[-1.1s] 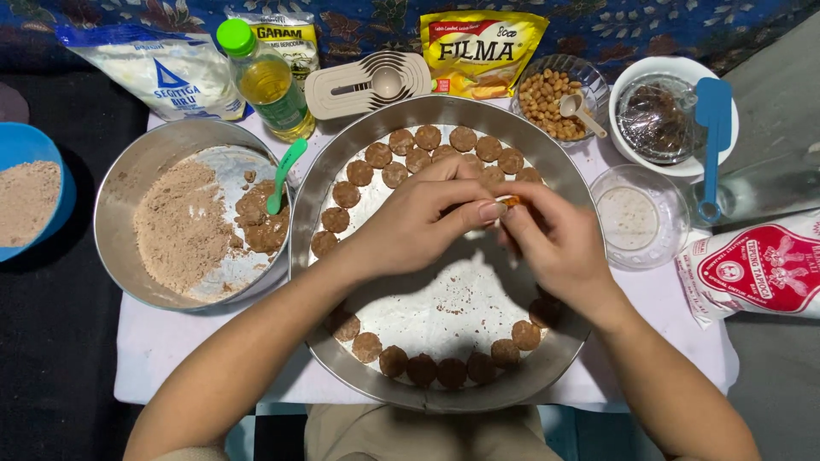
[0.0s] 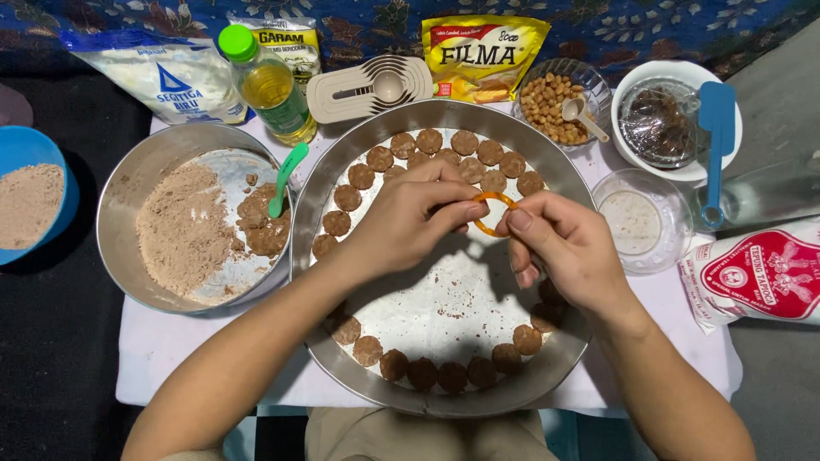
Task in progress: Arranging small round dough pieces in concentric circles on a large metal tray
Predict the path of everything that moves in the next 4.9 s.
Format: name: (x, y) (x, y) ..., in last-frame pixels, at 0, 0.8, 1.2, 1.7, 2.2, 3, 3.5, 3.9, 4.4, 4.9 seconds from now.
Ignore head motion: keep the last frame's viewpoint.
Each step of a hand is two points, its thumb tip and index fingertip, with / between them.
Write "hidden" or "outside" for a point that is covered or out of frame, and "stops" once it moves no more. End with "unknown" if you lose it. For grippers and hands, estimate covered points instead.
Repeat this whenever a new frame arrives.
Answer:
orange ring cutter: (493, 214) (486, 229) (450, 294) stops
blue silicone spatula: (715, 143) (715, 143) (715, 143) (715, 143) (715, 143) (715, 143) (715, 143) (720, 144) (719, 123) (644, 131)
left hand: (477, 207)/(482, 207) (463, 213)/(455, 214) (431, 239)/(427, 245) (441, 234)/(442, 240) (434, 284)/(439, 289) (457, 316)/(521, 290) (458, 337)/(495, 314) (461, 301)/(487, 281) (477, 285)/(482, 242) (477, 255)/(477, 191)
right hand: (516, 216)/(505, 229) (491, 248)/(498, 256) (457, 291)/(456, 295) (503, 248)/(488, 231) (503, 280)/(480, 270) (540, 267)/(481, 239) (543, 279)/(536, 277) (688, 204)/(711, 157) (710, 214)/(737, 129) (651, 259)/(676, 210)

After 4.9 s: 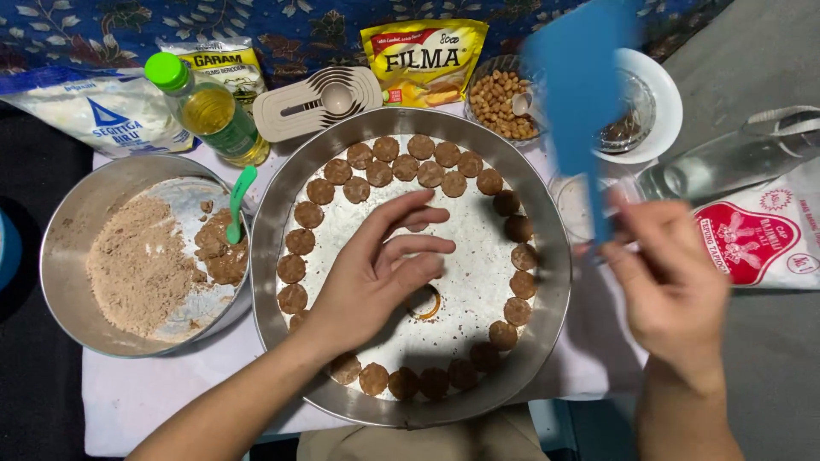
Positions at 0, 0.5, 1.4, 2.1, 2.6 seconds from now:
blue silicone spatula: (586, 122) (472, 257) (482, 232) (476, 225) (467, 221)
left hand: (434, 262)/(429, 198) (453, 274)/(447, 269) (394, 302)/(397, 264) (431, 282)/(418, 218) (424, 292)/(415, 223)
right hand: (606, 245)/(622, 196) (465, 279)/(463, 237) (494, 247)/(480, 228) (496, 251)/(472, 213) (478, 230)/(472, 211)

